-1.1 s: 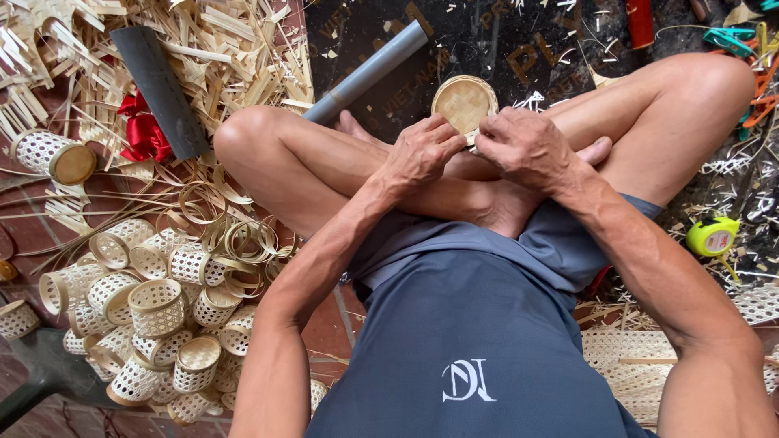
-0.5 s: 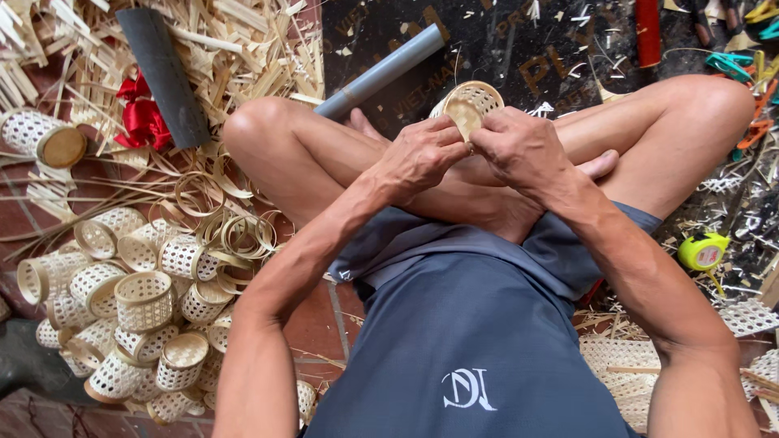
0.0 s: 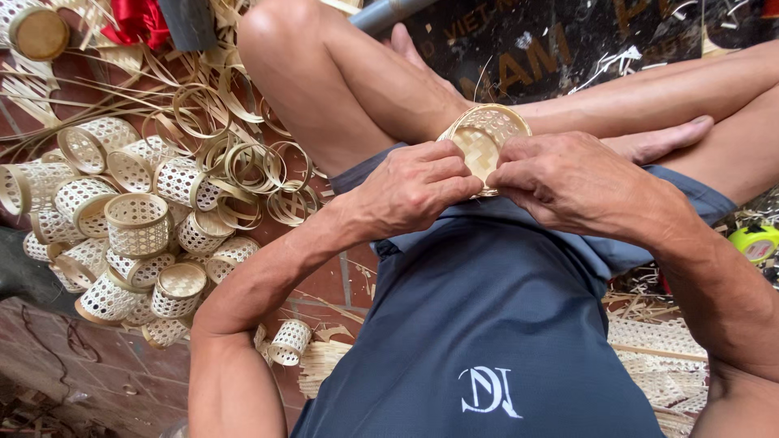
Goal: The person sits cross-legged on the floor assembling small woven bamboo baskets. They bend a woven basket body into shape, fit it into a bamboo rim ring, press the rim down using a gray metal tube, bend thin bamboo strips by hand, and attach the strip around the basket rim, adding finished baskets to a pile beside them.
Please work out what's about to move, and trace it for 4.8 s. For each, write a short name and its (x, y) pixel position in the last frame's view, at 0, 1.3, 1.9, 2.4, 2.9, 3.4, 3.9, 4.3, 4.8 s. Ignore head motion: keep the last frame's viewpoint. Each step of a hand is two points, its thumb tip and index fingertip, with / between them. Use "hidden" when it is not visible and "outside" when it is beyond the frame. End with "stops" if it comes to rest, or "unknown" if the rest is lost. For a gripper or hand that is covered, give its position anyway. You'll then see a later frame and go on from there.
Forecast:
small woven bamboo basket with rim: (486, 146) (453, 167) (465, 161) (476, 204) (460, 222) (475, 226) (495, 255) (505, 255) (496, 256)
left hand: (455, 197)/(483, 183) (436, 227)/(455, 208) (415, 247)/(438, 233) (436, 302)/(435, 286) (442, 299)/(452, 281) (436, 279)/(475, 269) (453, 308)/(478, 287) (461, 304)/(473, 289) (451, 313)/(471, 295)
right hand: (507, 195)/(495, 184) (471, 152)/(475, 130) (506, 295)/(457, 231) (484, 290)/(488, 251) (475, 283)/(460, 240) (516, 283)/(494, 257) (526, 318)/(513, 290) (535, 315)/(535, 289) (522, 303)/(536, 303)

